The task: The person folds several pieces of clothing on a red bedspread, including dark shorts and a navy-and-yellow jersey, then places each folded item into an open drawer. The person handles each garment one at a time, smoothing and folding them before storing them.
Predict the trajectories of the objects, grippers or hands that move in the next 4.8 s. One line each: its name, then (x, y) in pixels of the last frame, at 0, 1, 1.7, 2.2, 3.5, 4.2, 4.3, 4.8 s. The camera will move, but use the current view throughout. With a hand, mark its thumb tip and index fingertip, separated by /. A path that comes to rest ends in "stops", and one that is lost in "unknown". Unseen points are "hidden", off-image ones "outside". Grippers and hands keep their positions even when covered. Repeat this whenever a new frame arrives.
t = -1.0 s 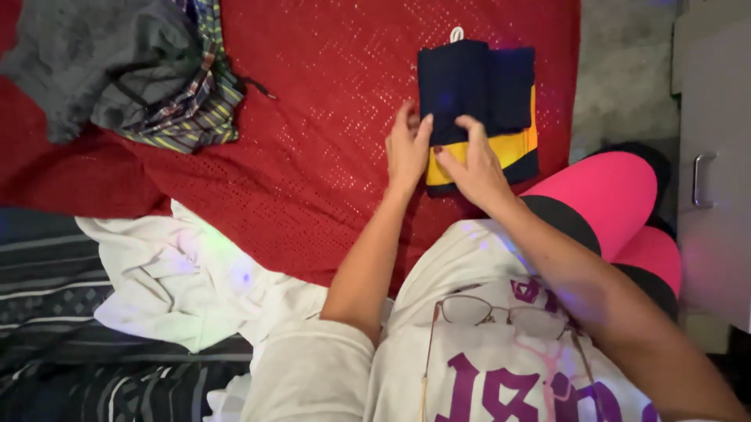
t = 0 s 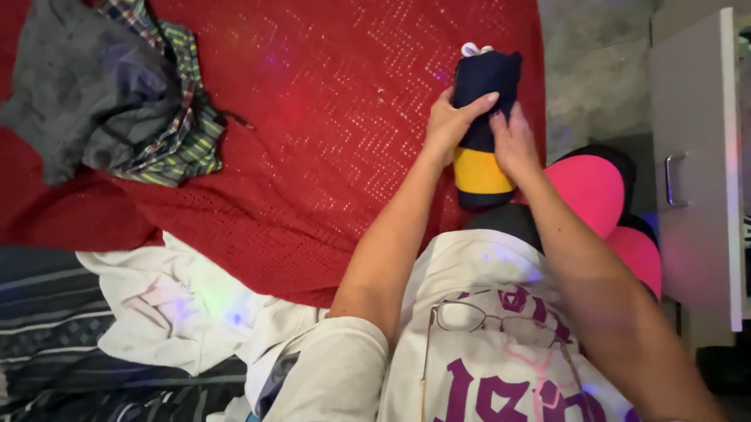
navy-and-yellow garment: (486, 127) (479, 131) (469, 146) (473, 138) outside outside outside outside
left hand: (507, 96)/(470, 87) (497, 97)/(458, 44) (456, 67)/(440, 81) (442, 72)/(435, 61) (733, 196)/(708, 118) outside outside outside
right hand: (497, 112)/(512, 101) (472, 127)/(479, 119) (458, 146)/(460, 124) (466, 129)/(470, 113) outside outside outside outside

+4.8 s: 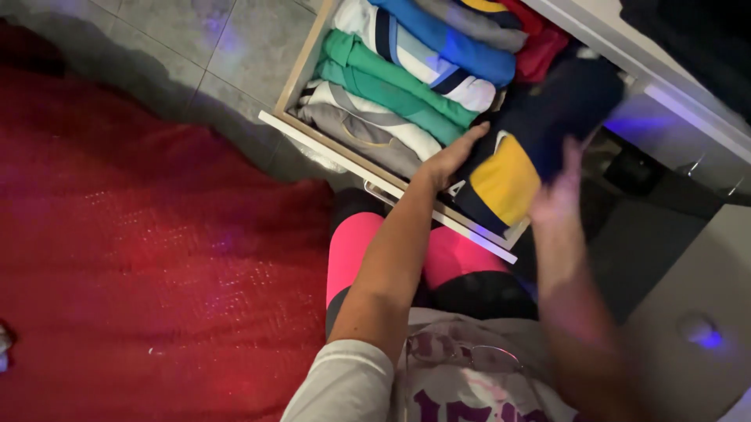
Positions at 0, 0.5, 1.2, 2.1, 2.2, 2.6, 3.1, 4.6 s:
navy-and-yellow garment: (540, 141) (484, 135) (488, 128) (494, 120) (488, 127) (483, 131) (480, 128) (488, 135)
left hand: (497, 119)/(497, 132) (468, 123)/(471, 121) (496, 153)/(486, 134) (468, 165)/(460, 137) (466, 169)/(458, 146) (465, 174)/(454, 159) (460, 160)/(450, 154) (478, 202)/(469, 165)
right hand: (567, 134)/(543, 132) (494, 119)/(483, 121) (521, 111)/(503, 111) (501, 113)/(475, 131) (494, 103)/(474, 122) (491, 97)/(512, 87) (481, 107)/(510, 71) (479, 156)/(514, 120)

